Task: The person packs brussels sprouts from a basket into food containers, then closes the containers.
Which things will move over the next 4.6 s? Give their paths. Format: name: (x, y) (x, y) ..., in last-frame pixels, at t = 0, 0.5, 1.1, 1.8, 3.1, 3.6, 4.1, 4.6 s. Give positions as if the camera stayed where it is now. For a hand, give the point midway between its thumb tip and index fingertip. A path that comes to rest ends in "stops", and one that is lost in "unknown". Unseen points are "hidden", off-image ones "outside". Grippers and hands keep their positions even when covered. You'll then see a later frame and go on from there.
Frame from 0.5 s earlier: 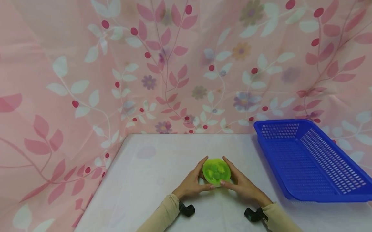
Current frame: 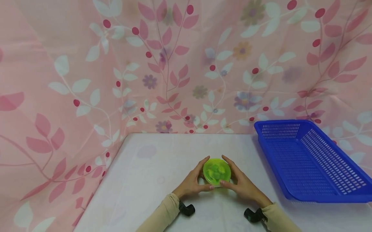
right hand: (220, 169) (221, 168) (221, 169) (221, 168) (223, 166) (224, 165) (228, 161) unknown

